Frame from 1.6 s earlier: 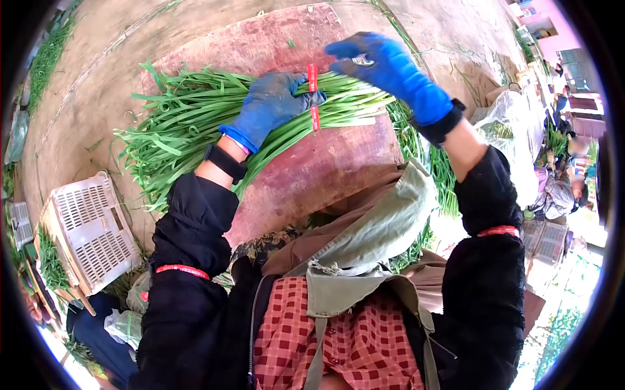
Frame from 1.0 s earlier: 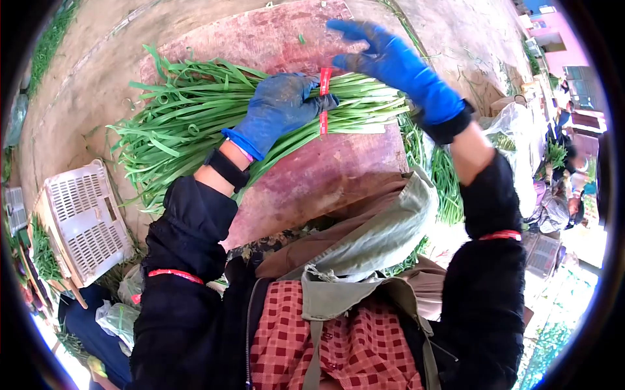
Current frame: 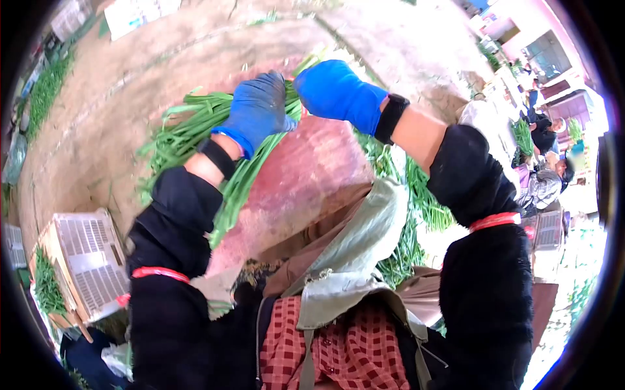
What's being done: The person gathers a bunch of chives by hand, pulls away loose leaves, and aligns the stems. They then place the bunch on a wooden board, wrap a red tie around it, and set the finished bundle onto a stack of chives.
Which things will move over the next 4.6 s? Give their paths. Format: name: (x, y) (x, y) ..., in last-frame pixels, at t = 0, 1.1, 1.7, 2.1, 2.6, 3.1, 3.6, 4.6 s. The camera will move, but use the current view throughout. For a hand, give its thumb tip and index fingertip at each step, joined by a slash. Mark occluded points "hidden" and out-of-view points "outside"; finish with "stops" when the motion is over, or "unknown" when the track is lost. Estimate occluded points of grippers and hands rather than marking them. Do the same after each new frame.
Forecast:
bunch of green chives: (229, 125) (543, 228) (514, 278) (513, 279) (531, 266) (535, 291) (526, 277) (499, 301)
red twist tie: (302, 110) (532, 260) (539, 231) (533, 241) (516, 297) (548, 261) (519, 260) hidden
left hand: (294, 119)/(279, 77) (498, 310)/(525, 300) (510, 237)/(515, 236) (516, 259)/(520, 248) (500, 309)/(521, 302) (529, 270)/(531, 236) (528, 270)/(540, 246) (493, 304)/(513, 281)
right hand: (306, 92)/(311, 91) (545, 259)/(546, 256) (552, 250)/(551, 244) (539, 264)/(544, 252) (527, 299)/(525, 299) (549, 273)/(551, 282) (529, 282)/(558, 259) (536, 334)/(550, 308)

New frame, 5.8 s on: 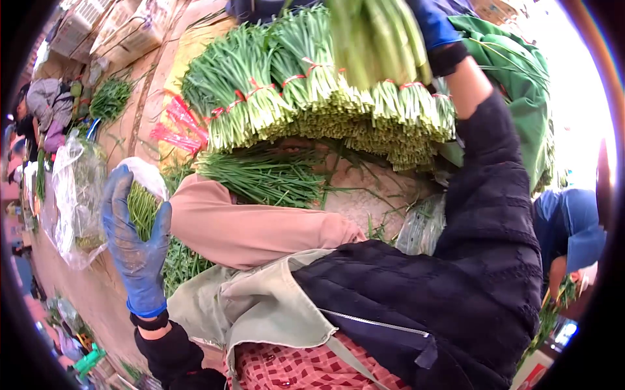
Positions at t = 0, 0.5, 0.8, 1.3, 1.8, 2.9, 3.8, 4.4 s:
bunch of green chives: (376, 34) outside (259, 43) (256, 73) (246, 77) (232, 68) stops
red twist tie: hidden hidden (236, 46) (233, 88) stops
red twist tie: hidden hidden hidden hidden hidden hidden (184, 136) (127, 193)
left hand: (157, 208)/(127, 173) (145, 229)/(128, 214) (145, 242)/(130, 232) (147, 260)/(133, 252) (146, 293)/(131, 285) (154, 294)/(153, 291) (151, 294)/(146, 289) (144, 322)/(138, 317)
right hand: outside outside (233, 36)/(240, 27) (225, 83)/(253, 48) (214, 85)/(221, 44) (189, 148)/(192, 142) (175, 139)/(182, 140) (110, 201)/(116, 206)

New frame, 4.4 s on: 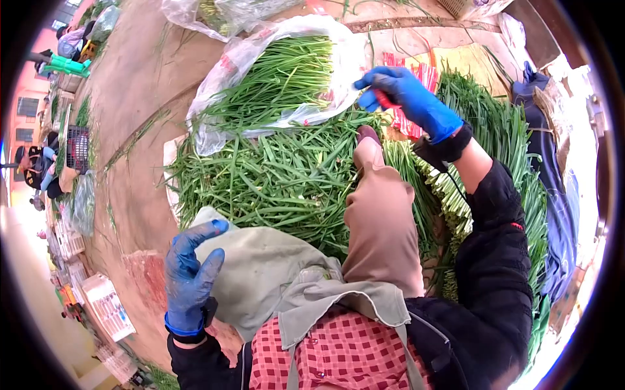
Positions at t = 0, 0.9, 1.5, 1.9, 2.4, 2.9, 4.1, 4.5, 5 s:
red twist tie: (384, 99) (215, 252) (169, 297) stops
left hand: (221, 253)/(213, 230) (189, 288)/(177, 278) (160, 286)/(145, 272) (178, 141)/(169, 109) (278, 84)/(276, 56) (317, 87)/(316, 53) (295, 69)/(292, 54) (303, 82)/(303, 60) (292, 69)/(289, 57)
right hand: (370, 78)/(359, 85) (184, 320)/(176, 311) (249, 246)/(242, 224) (375, 74)/(368, 71) (337, 84)/(339, 75) (324, 84)/(321, 71) (323, 83)/(322, 75) (311, 75)/(308, 76) (321, 62)/(324, 50)

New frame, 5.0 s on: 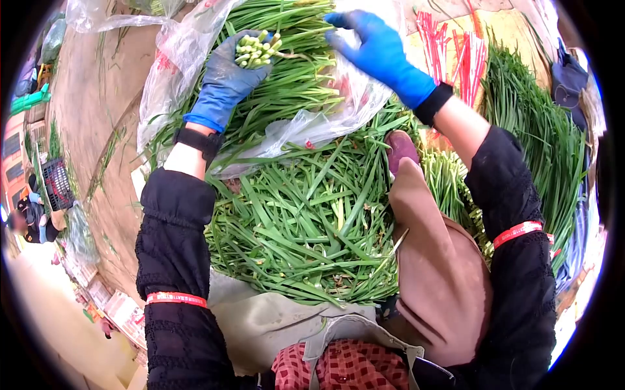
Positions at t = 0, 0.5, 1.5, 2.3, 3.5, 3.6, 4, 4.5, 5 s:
bunch of green chives: (252, 58) (200, 50) hidden outside outside hidden outside outside hidden
left hand: (271, 60)/(262, 36) (232, 40)/(217, 19) unknown
right hand: (328, 40)/(331, 16) (305, 87)/(288, 46) unknown

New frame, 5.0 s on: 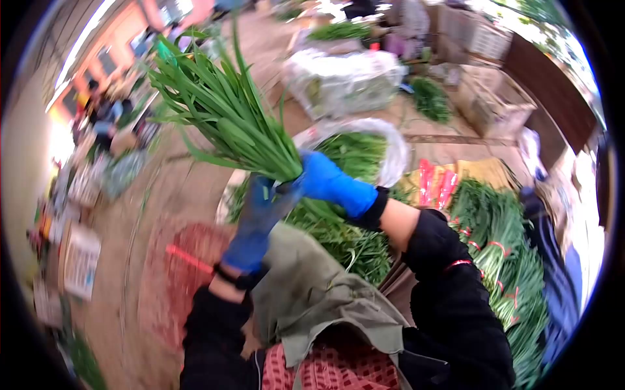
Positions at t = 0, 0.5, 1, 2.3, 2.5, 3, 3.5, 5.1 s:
bunch of green chives: (254, 132) (208, 197) (227, 230) (230, 241) (229, 247) (224, 246) (230, 246) (229, 252)
left hand: (289, 196)/(276, 167) (230, 190)/(232, 177) (162, 208)/(170, 204) (162, 240)/(161, 237) (170, 243)/(175, 236) (162, 257)/(156, 252) stops
right hand: (278, 190)/(278, 164) (267, 231)/(265, 206) (318, 184)/(311, 166) (281, 227)/(275, 212) (301, 186)/(290, 193) (320, 212)/(318, 203) (303, 201)/(301, 199) (308, 188)/(303, 193)

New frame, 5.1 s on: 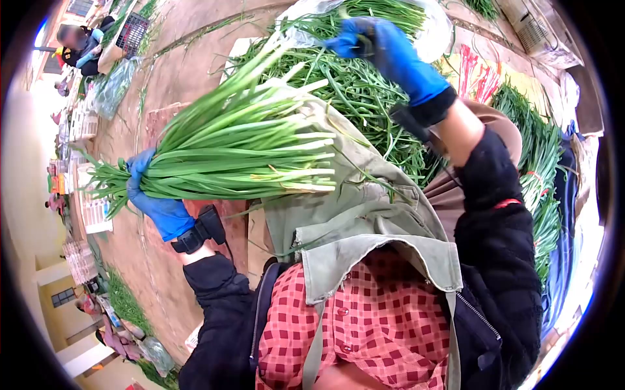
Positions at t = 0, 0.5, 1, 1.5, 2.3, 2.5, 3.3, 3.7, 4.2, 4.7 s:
bunch of green chives: (225, 141) (231, 133) (244, 124) (239, 111) (223, 118) (224, 126) (227, 127) (226, 123) (228, 117) (225, 107)
left hand: (138, 173)/(132, 170) (148, 163)/(144, 157) (157, 164)/(161, 154) (156, 157)/(156, 146) (144, 157)/(140, 151) (142, 156)/(140, 150) (145, 159)/(144, 156) (144, 165)/(144, 165) (151, 164)/(150, 160) (140, 161)/(141, 155)
right hand: (339, 39)/(330, 46) (303, 70)/(302, 76) (362, 87)/(354, 76) (331, 80)/(312, 90) (289, 124)/(283, 107) (289, 110)/(286, 106) (334, 63)/(321, 70) (327, 114)/(316, 91) (340, 69)/(333, 72) (316, 116)/(308, 118)

